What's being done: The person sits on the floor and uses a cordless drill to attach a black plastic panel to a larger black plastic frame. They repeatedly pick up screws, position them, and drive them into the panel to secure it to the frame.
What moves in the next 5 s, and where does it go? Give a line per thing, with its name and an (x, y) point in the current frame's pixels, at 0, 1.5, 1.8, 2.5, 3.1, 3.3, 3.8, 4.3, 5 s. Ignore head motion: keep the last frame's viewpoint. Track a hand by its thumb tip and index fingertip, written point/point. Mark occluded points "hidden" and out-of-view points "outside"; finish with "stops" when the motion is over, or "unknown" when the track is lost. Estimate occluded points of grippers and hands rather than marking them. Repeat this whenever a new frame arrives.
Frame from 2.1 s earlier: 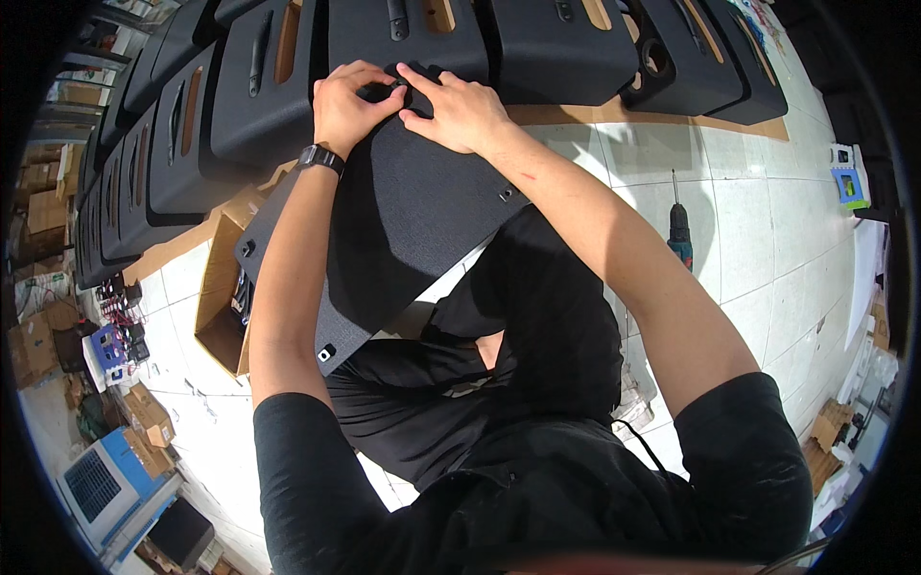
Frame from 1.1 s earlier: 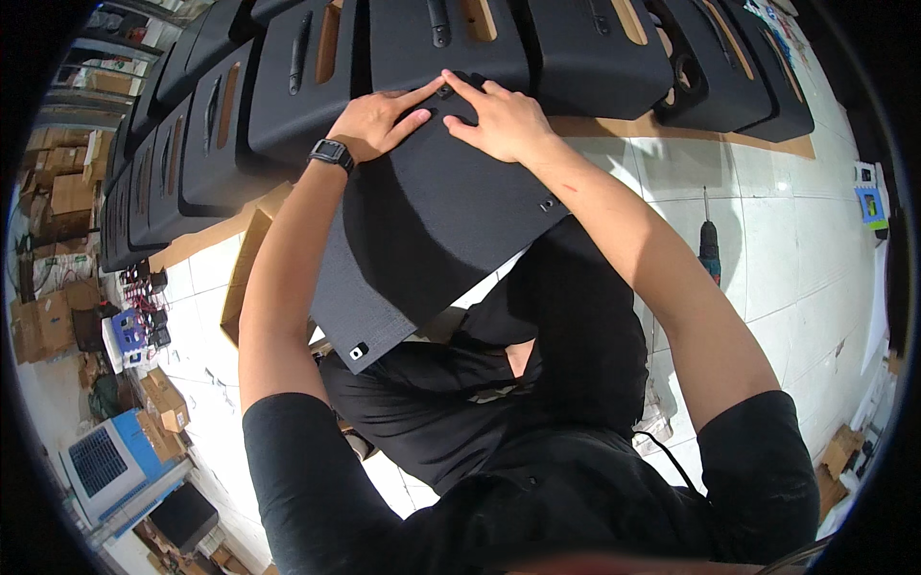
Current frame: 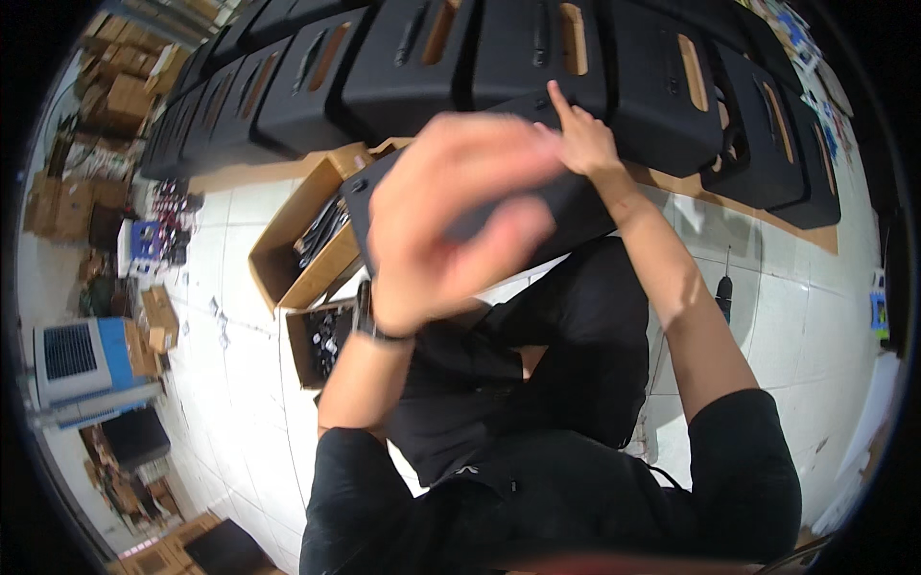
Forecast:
teal cordless drill: (724, 298) (724, 298) (724, 298) (724, 298) (705, 310) (708, 307) (726, 304) (746, 343) (611, 429)
left hand: (538, 210)/(546, 151) (384, 404)/(368, 388) (394, 401)/(347, 385) (339, 381)/(337, 370) (390, 301)/(376, 281) (392, 295)/(380, 281) (399, 296)/(390, 281) (323, 364)/(311, 359) (343, 402)/(343, 403)
right hand: (538, 127)/(555, 84) (683, 329)/(706, 308) (624, 302)/(638, 255) (701, 318)/(738, 307) (681, 319)/(698, 305) (682, 305)/(697, 295) (701, 304)/(705, 293) (707, 358)/(716, 329) (586, 433)/(589, 415)

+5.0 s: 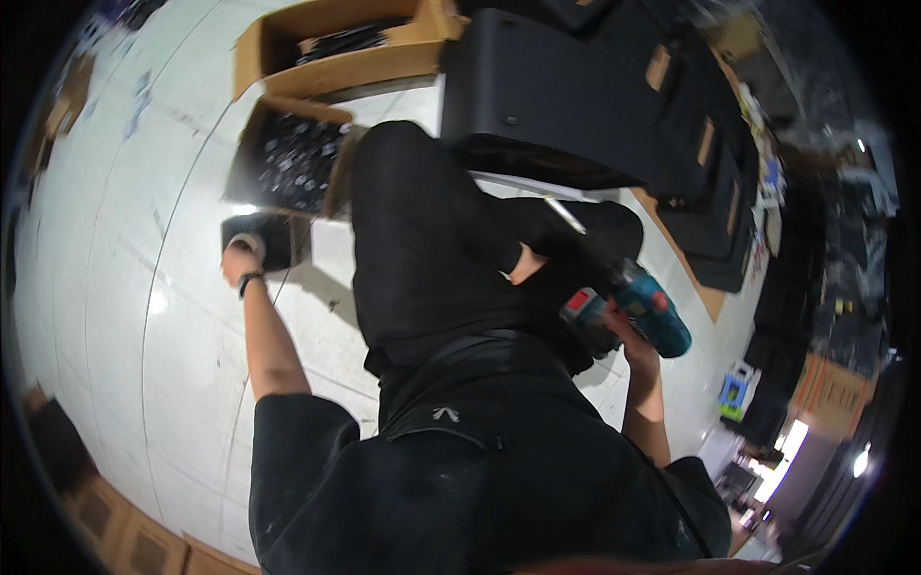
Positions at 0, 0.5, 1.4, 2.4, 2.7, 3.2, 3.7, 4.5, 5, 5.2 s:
teal cordless drill: (645, 308) (629, 310) (627, 307) (642, 83) (620, 74) (607, 61) (597, 51) (588, 49) (591, 52) (583, 51)
small black screw: hidden hidden (494, 224) (501, 112) (494, 116) (519, 121) (543, 128) stops
left hand: (249, 245)/(246, 246) (228, 254)/(224, 256) (490, 229)/(494, 216) (499, 115)/(495, 98) (488, 118)/(482, 95) (496, 124)/(492, 95) (497, 125)/(493, 57) (489, 127)/(492, 61) (497, 128)/(500, 61) (493, 129)/(494, 66)
right hand: (606, 316)/(614, 299) (588, 322)/(595, 300) (581, 327)/(605, 290) (620, 136)/(613, 123) (602, 129)/(596, 117) (595, 119)/(591, 109) (586, 113)/(583, 110) (581, 112)/(592, 115) stops

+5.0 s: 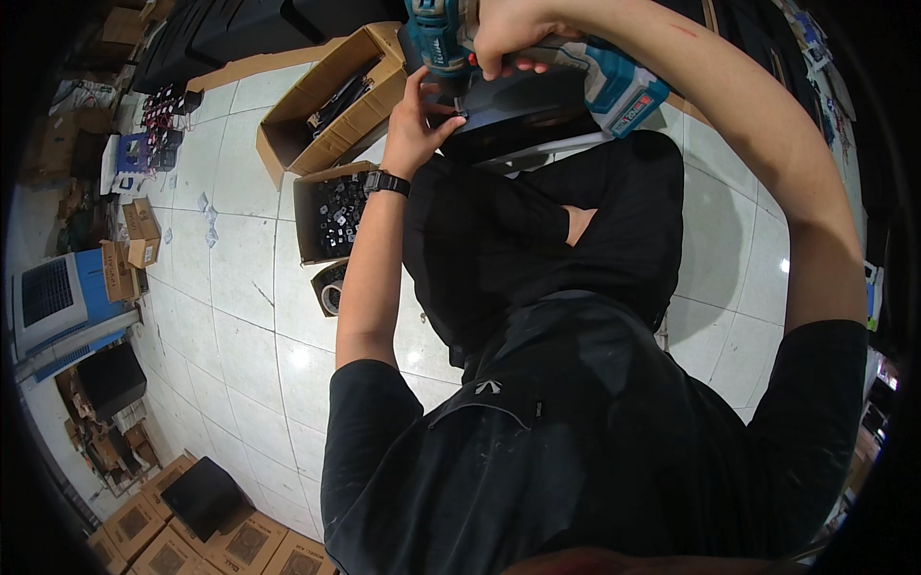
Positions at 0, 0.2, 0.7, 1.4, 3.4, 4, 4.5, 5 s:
teal cordless drill: (440, 32) (433, 37) (440, 38) (438, 43) (513, 11) (731, 81) (736, 88) (774, 135)
left hand: (465, 122)/(429, 68) (463, 124)/(429, 74) (461, 124)/(428, 76) (464, 123)/(432, 76) (335, 296)/(333, 299) (335, 296)/(331, 294) (293, 264)/(290, 269) (581, 89)/(583, 73)
right hand: (489, 76)/(500, 74) (486, 80)/(496, 79) (488, 86)/(496, 84) (487, 87)/(494, 84) (520, 76)/(521, 56) (706, 114)/(711, 113) (715, 118)/(707, 77) (754, 167)/(752, 159)

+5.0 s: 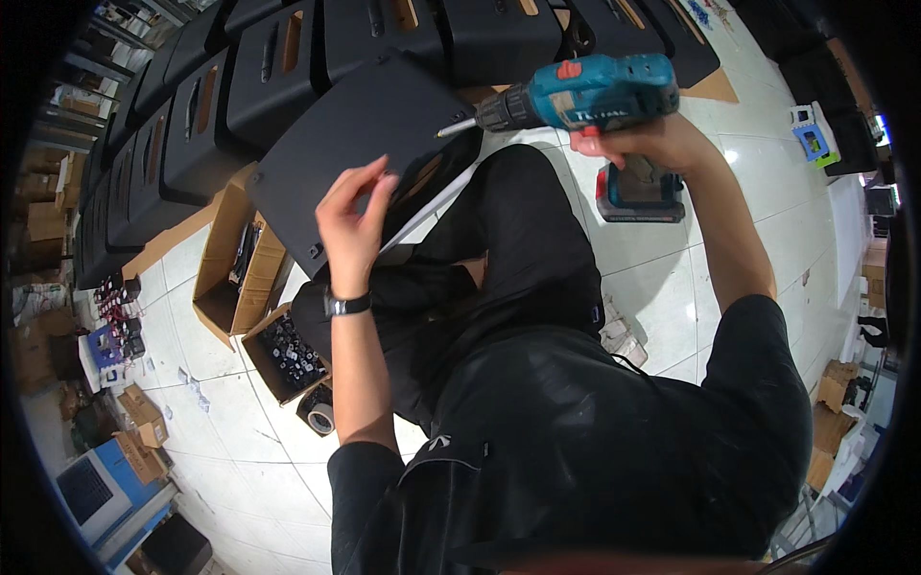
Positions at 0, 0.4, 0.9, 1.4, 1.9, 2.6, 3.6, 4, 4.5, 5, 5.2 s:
teal cordless drill: (593, 95) (607, 113) (608, 122) (565, 66) (525, 40) (508, 42) (440, 42) (441, 47) (441, 46) (441, 53) (444, 53)
small black screw: (391, 165) (444, 147) (457, 165) (464, 130) (465, 110) (461, 113) (459, 117) stops
left hand: (384, 183)/(379, 167) (444, 156)/(440, 142) (458, 172)/(458, 159) (450, 140)/(436, 108) (440, 150)/(412, 127) unknown
right hand: (582, 151)/(583, 137) (598, 165)/(595, 148) (606, 174)/(603, 157) (568, 124)/(577, 116) (532, 89)/(534, 85) (519, 90)/(523, 86) (476, 79)/(485, 76) (477, 77)/(484, 77) (477, 78)/(486, 77) (477, 79)/(482, 77) (483, 80)/(490, 79)

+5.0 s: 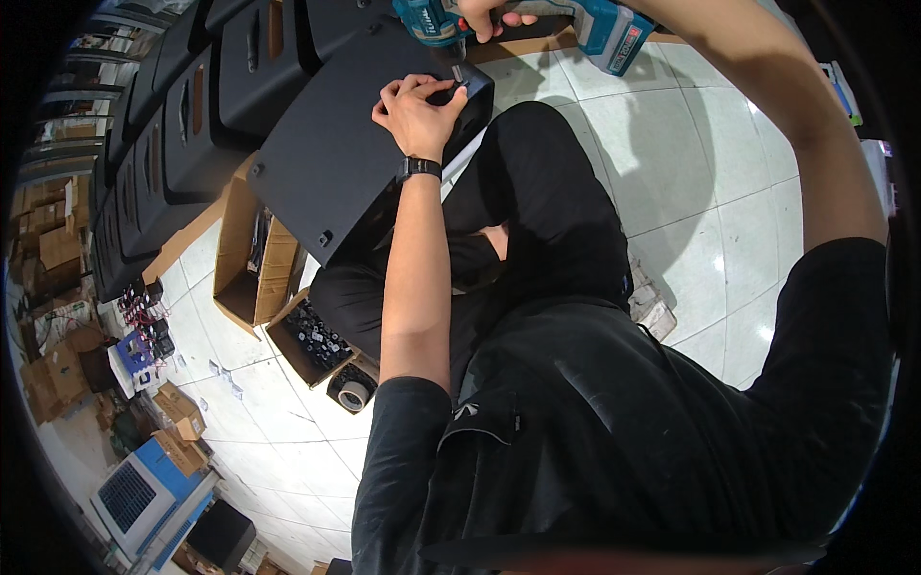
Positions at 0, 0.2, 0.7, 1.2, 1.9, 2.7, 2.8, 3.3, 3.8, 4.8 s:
teal cordless drill: (432, 16) (435, 16) outside (626, 34) (514, 14) (449, 27) (439, 32) (461, 22) (426, 27) (452, 16)
right hand: (477, 40)/(482, 37) (483, 41)/(491, 39) (523, 38)/(532, 36) (623, 78)/(638, 78) (536, 61)/(542, 53) (513, 29)/(506, 21) (502, 26)/(490, 20) (508, 32)/(510, 26) (462, 72)/(477, 69) (505, 38)/(509, 28)

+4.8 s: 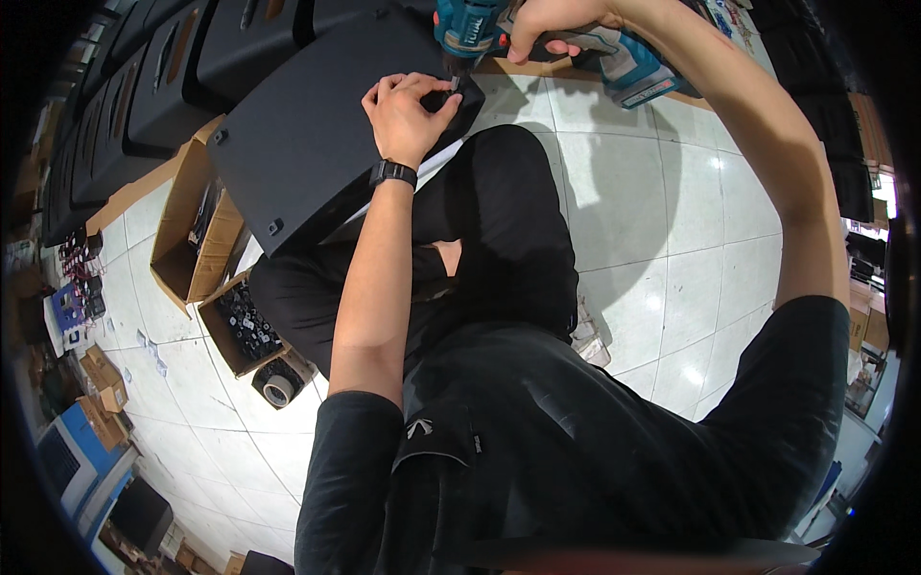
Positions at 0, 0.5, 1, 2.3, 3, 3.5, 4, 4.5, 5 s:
teal cordless drill: (472, 23) (459, 30) (465, 28) (468, 30) (462, 33) (649, 21) (638, 174) (632, 215) (621, 240)
small black screw: (453, 91) (453, 91) (452, 90) (452, 92) (450, 93) (464, 81) (446, 86) (441, 167) (451, 214)
left hand: (454, 100)/(444, 89) (456, 99)/(439, 90) (452, 100)/(437, 91) (454, 98)/(440, 89) (451, 101)/(440, 92) (459, 96)/(448, 85) (449, 91)/(432, 90) (441, 176)/(442, 156) (457, 226)/(464, 205)
right hand: (518, 60)/(526, 51) (501, 52)/(508, 47) (505, 58)/(510, 57) (506, 55)/(520, 56) (505, 57)/(512, 59) (601, 37)/(591, 33) (615, 194)/(611, 182) (609, 244)/(601, 178) (600, 282)/(576, 203)

